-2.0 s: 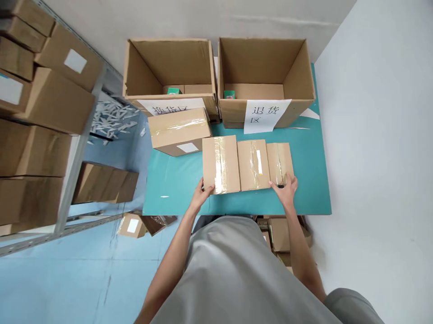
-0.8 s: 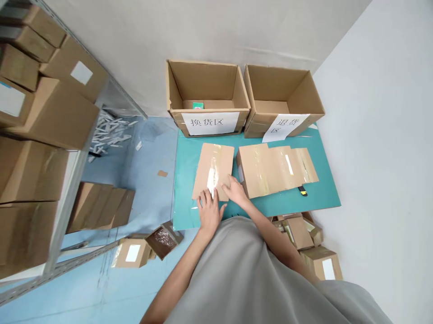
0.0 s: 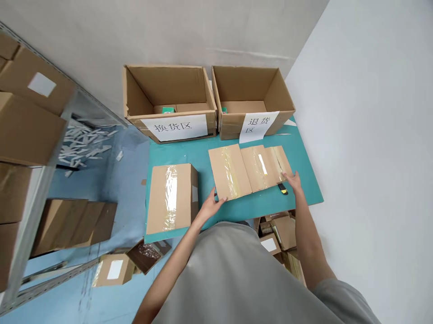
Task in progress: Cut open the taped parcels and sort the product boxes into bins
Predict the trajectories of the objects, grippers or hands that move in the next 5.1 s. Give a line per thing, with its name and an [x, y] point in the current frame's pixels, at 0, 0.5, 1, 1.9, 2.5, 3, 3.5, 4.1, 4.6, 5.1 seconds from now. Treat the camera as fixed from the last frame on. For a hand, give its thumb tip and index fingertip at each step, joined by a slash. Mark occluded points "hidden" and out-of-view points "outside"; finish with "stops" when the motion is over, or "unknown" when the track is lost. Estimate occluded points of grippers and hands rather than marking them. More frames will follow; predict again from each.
long taped cardboard parcel with square label: [173, 197] [173, 197] [191, 197] [220, 196] [219, 194] [223, 204] [223, 201] [223, 217] [224, 209] [219, 212]
large taped cardboard parcel: [229, 172] [209, 156] [209, 150] stops
medium taped parcel with narrow white label: [258, 167] [240, 155] [239, 148] stops
small taped cardboard parcel: [279, 164] [262, 153] [260, 144] stops
left hand: [228, 197]/[218, 185] [203, 177]/[193, 169] unknown

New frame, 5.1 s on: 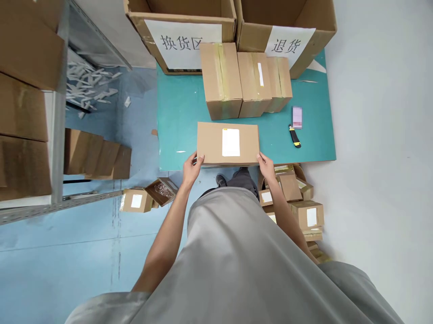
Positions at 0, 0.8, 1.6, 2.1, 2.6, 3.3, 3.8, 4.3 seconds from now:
long taped cardboard parcel with square label: [228, 144] [227, 144] [226, 144] [244, 135] [252, 134] [224, 141] [187, 137] [212, 136]
left hand: [203, 156]/[202, 152] [201, 166]/[202, 162] [197, 149]/[195, 147] [265, 157]/[259, 139] [280, 157]/[283, 138] [199, 149]/[199, 140] unknown

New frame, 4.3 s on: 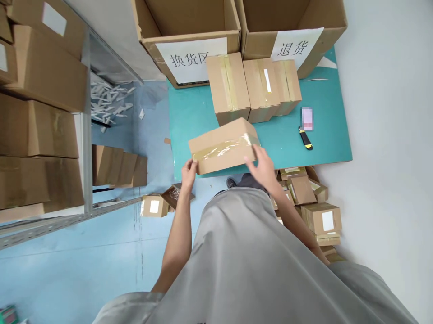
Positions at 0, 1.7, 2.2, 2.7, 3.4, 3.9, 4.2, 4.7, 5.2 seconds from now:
long taped cardboard parcel with square label: [223, 147] [228, 152] [231, 150] [234, 148] [238, 148] stops
large taped cardboard parcel: [228, 87] [204, 83] [205, 91] stops
medium taped parcel with narrow white label: [261, 88] [239, 85] stops
small taped cardboard parcel: [287, 86] [267, 78] stops
black and yellow utility knife: [305, 139] [305, 139] [303, 133] [290, 136] [228, 141] [218, 149] [219, 149] [222, 149] [271, 143]
right hand: [243, 158]/[248, 144] [264, 96]/[267, 96] [300, 133]/[304, 132] [284, 137]/[289, 137] [224, 143]/[223, 139] [218, 150]/[213, 146] [218, 150]/[215, 146] [227, 148]/[225, 147] [276, 142]/[274, 142]

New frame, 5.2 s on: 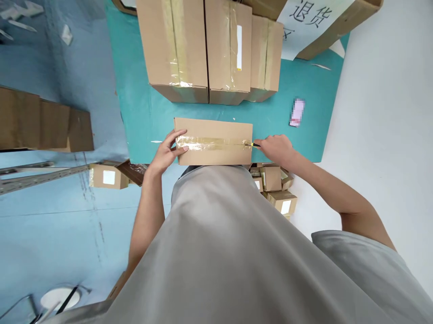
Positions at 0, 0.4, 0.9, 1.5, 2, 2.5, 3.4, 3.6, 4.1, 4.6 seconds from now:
long taped cardboard parcel with square label: [214, 142] [212, 142] [214, 141] [213, 140] [212, 140] [200, 138] [229, 135] [222, 137] stops
black and yellow utility knife: [254, 144] [247, 144] [253, 143] [242, 145] [247, 143] [269, 141] [262, 130] [250, 132] [191, 152] [183, 154]
left hand: [190, 148]/[186, 132] [188, 140]/[183, 134] [192, 135]/[182, 135] [192, 134]/[182, 135] [191, 134]/[182, 135] [171, 135]/[163, 138] [198, 123]/[197, 109] [199, 125]/[197, 110] [195, 119]/[197, 113] [195, 120]/[198, 113]
right hand: [259, 146]/[257, 143] [248, 147]/[240, 140] [257, 147]/[249, 141] [252, 149]/[238, 140] [254, 146]/[247, 143] [265, 142]/[266, 141] [252, 133]/[258, 133] [244, 134]/[253, 130] [198, 163]/[202, 143] [192, 164]/[199, 144]

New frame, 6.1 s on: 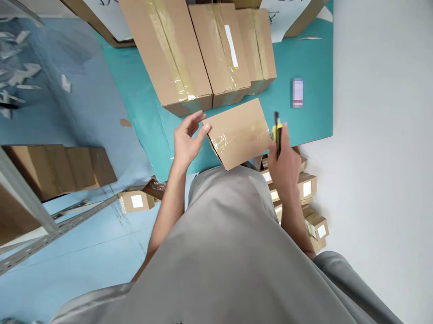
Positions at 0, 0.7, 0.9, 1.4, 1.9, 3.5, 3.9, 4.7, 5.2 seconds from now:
long taped cardboard parcel with square label: [237, 134] [235, 134] [236, 134] [238, 130] [236, 131] [221, 138] [238, 130] stops
black and yellow utility knife: [277, 135] [271, 133] [273, 133] [272, 134] [269, 129] [264, 122] [276, 118] [219, 138] [214, 138]
left hand: [211, 128]/[205, 113] [209, 143]/[198, 118] [209, 140]/[197, 118] [260, 133]/[262, 127] [259, 135]/[262, 126] unknown
right hand: [269, 147]/[276, 128] [269, 140]/[272, 122] [272, 140]/[274, 121] [273, 142]/[273, 120] [271, 142]/[270, 119] [261, 126]/[260, 130] [273, 123]/[273, 123] [220, 141]/[219, 134] [224, 137]/[219, 136]

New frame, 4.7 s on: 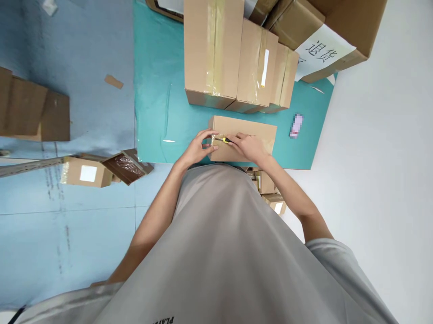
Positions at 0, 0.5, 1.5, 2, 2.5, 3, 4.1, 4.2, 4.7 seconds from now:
long taped cardboard parcel with square label: [242, 140] [243, 140] [244, 142] [247, 142] [227, 133] [248, 143] [251, 141] stops
black and yellow utility knife: [227, 140] [224, 139] [277, 147] [284, 150] [270, 148] [286, 146] [234, 159] [232, 157] [231, 168]
left hand: [218, 148]/[218, 134] [217, 146]/[217, 133] [232, 134]/[223, 128] [231, 134]/[220, 128] [196, 128]/[186, 124] [224, 137]/[219, 126] [230, 134]/[231, 124] stops
right hand: [229, 143]/[227, 136] [235, 142]/[228, 139] [289, 150]/[280, 148] [297, 152]/[287, 150] [262, 143]/[260, 150] [276, 146]/[276, 149] [234, 167]/[236, 155] [233, 166]/[237, 154] [236, 181]/[236, 167]

